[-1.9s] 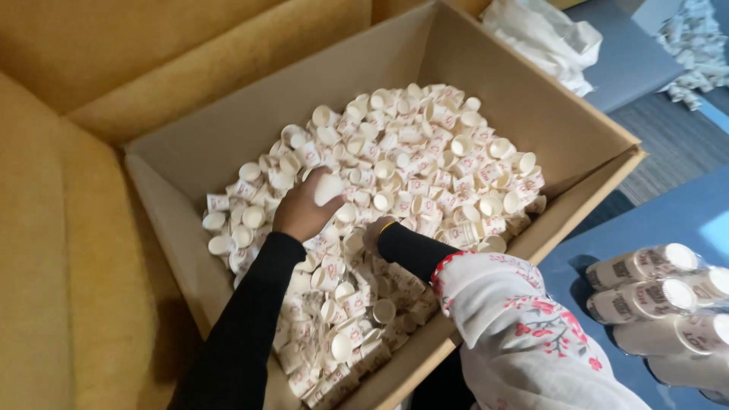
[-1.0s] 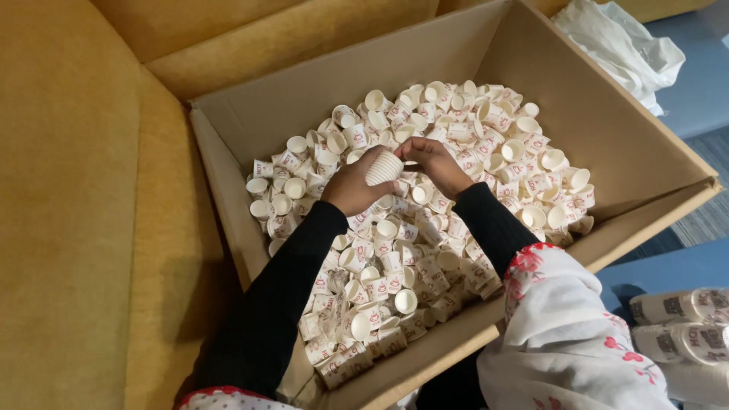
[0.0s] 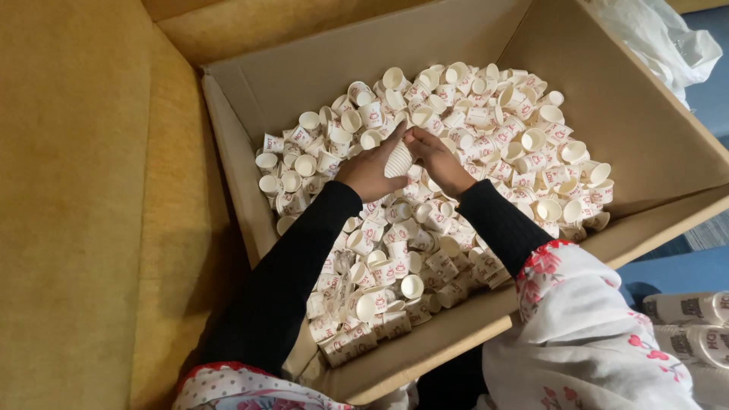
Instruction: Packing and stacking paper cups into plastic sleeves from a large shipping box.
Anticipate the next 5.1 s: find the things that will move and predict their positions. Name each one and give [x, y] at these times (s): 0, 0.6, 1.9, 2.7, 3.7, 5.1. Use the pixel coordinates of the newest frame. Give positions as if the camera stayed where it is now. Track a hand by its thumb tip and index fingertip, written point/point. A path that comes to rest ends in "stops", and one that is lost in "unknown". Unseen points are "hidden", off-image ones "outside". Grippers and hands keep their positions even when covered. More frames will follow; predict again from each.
stack of nested paper cups: [399, 158] [395, 141] [387, 151] outside outside outside
left hand: [406, 182]/[400, 124] [405, 162]/[394, 112] [393, 174]/[385, 134] [703, 401]/outside outside outside
right hand: [413, 134]/[406, 142] [413, 265]/[383, 249] [425, 177]/[421, 158] outside outside outside

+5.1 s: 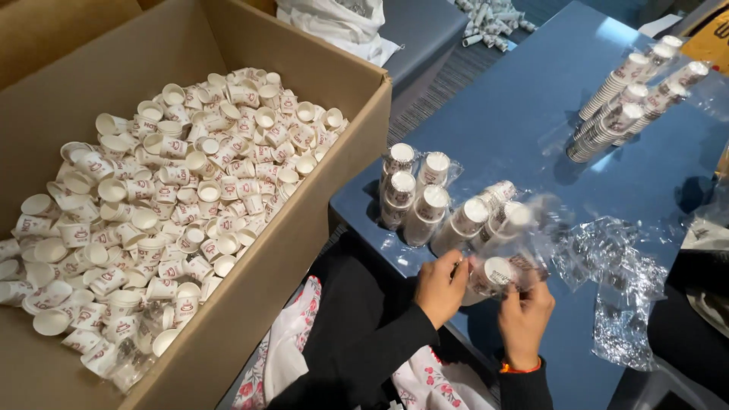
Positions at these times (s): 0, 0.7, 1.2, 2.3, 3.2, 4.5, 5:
stack of nested paper cups: [490, 279] [465, 280] [478, 352] [409, 308] hidden hidden hidden
clear plastic sleeve: [513, 251] [473, 266] [480, 352] [418, 315] hidden hidden hidden
bunch of sleeved cup stacks: [452, 207] [452, 207] [452, 207] [452, 207] [477, 196] [505, 129] hidden
left hand: [472, 255]/[465, 272] [449, 268]/[442, 273] [428, 283]/[438, 300] [403, 250]/[417, 267] [454, 229]/[430, 145] [391, 200]/[387, 195] [142, 210]/[142, 212]
right hand: [510, 278]/[510, 263] [484, 294]/[486, 287] [432, 293]/[433, 285] [424, 313]/[432, 281] [464, 249]/[499, 208] [384, 210]/[390, 197] [260, 156]/[247, 154]

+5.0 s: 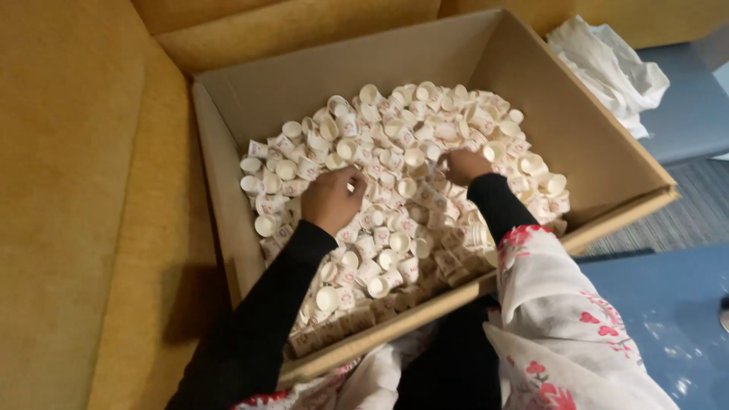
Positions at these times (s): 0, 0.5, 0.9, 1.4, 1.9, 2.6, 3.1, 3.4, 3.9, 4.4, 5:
stack of nested paper cups: hidden hidden [365, 181] [365, 181] [374, 172] [368, 170] [362, 155] [364, 154] [369, 151] [360, 152] [359, 147]
left hand: [363, 179]/[359, 180] [369, 188]/[359, 175] [377, 191]/[365, 168] [371, 193]/[365, 170] [377, 197]/[368, 145] [382, 170]/[363, 160] [379, 157]/[361, 147] [379, 157]/[364, 146] [380, 155]/[355, 127] [376, 152]/[355, 139] [367, 143]/[339, 139]
right hand: [450, 172]/[438, 163] [411, 215]/[416, 204] [405, 171]/[401, 180] [422, 209]/[424, 209] [397, 181]/[386, 183] [397, 200]/[384, 188] [372, 288]/[337, 276] [371, 256]/[357, 249] [386, 153]/[380, 122] [380, 153]/[359, 134] [379, 146]/[371, 137]

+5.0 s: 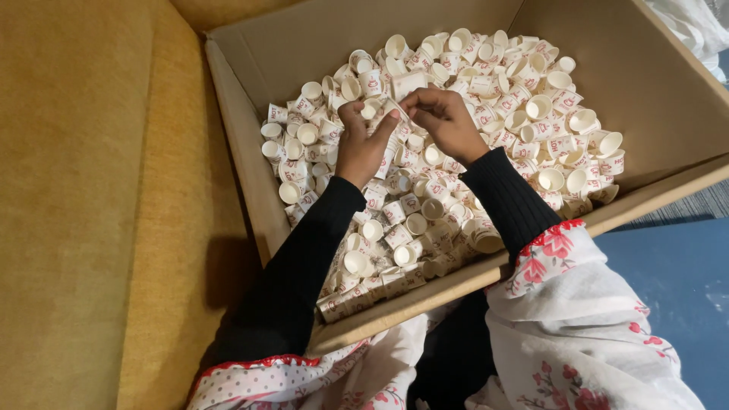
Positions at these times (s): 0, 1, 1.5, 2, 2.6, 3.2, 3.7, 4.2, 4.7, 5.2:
stack of nested paper cups: [385, 117] [403, 118] [396, 125] [391, 123] [421, 114] [441, 97] [418, 155] [466, 116] [434, 132] [434, 131]
left hand: [394, 112]/[364, 109] [402, 118]/[387, 109] [405, 120]/[389, 109] [381, 96]/[380, 106] [419, 111]/[417, 95] [439, 98]/[430, 95] [417, 142]/[413, 134] [396, 116]/[371, 129] [441, 163]/[434, 92] [453, 146]/[439, 104]
right hand: [407, 115]/[399, 106] [410, 121]/[402, 92] [410, 130]/[395, 103] [391, 149]/[391, 100] [468, 136]/[480, 96] [467, 141]/[472, 91] [414, 175]/[411, 106] [440, 150]/[449, 105] [438, 136]/[439, 119] [492, 142]/[491, 128]

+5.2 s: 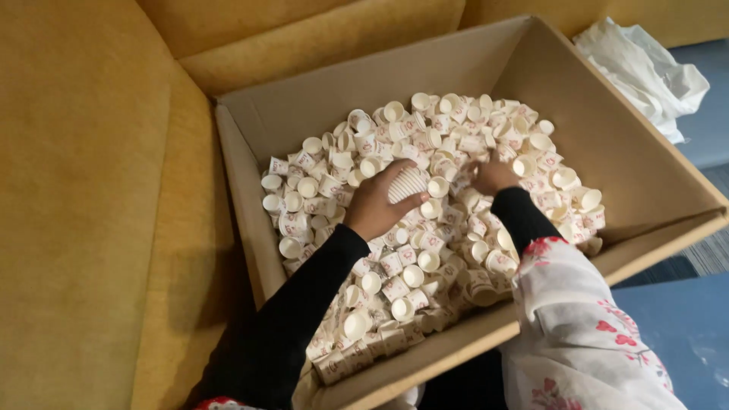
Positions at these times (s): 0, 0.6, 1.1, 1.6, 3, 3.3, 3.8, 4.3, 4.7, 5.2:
stack of nested paper cups: [407, 184] [394, 175] [405, 176] [402, 177] [403, 182] [417, 190] [413, 181] [410, 177] [419, 191] [411, 184]
left hand: [424, 198]/[409, 161] [409, 184]/[388, 151] [420, 191]/[405, 151] [417, 184]/[400, 160] [415, 199]/[399, 159] [423, 214]/[423, 159] [421, 200]/[408, 155] [417, 200]/[404, 151] [426, 215]/[422, 154] [417, 204]/[410, 158]
right hand: [467, 185]/[466, 173] [431, 162]/[426, 155] [428, 177]/[410, 167] [429, 217]/[427, 215] [438, 174]/[428, 170] [422, 184]/[411, 181] [427, 242]/[405, 227] [445, 148]/[437, 152] [424, 177]/[415, 179] [454, 217]/[450, 206]

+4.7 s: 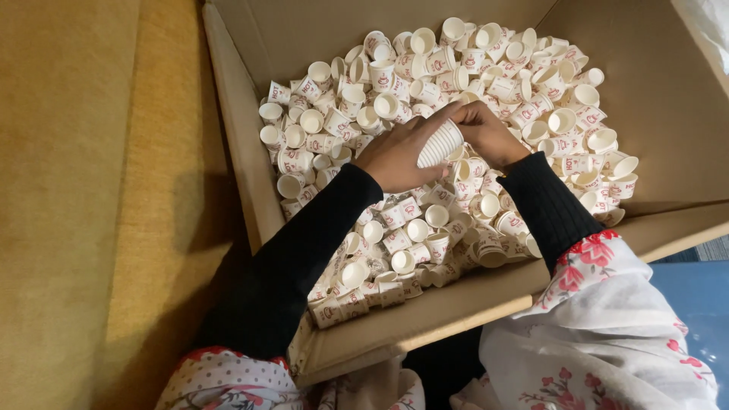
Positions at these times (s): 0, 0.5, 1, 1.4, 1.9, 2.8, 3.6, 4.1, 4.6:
stack of nested paper cups: [440, 143] [433, 134] [436, 135] [433, 133] [432, 133] [429, 125] [424, 110] [437, 120] [439, 125]
left hand: [444, 173]/[455, 100] [436, 158]/[439, 101] [440, 161]/[440, 101] [433, 160]/[435, 103] [429, 162]/[433, 102] [430, 151]/[425, 91] [430, 142]/[423, 77] [442, 147]/[434, 80] [437, 158]/[436, 88]
right hand: [447, 129]/[436, 128] [463, 178]/[461, 165] [447, 191]/[440, 172] [463, 111]/[464, 93] [459, 108]/[450, 104] [491, 100]/[483, 101] [452, 136]/[442, 134] [400, 221]/[385, 203] [469, 101]/[469, 91]

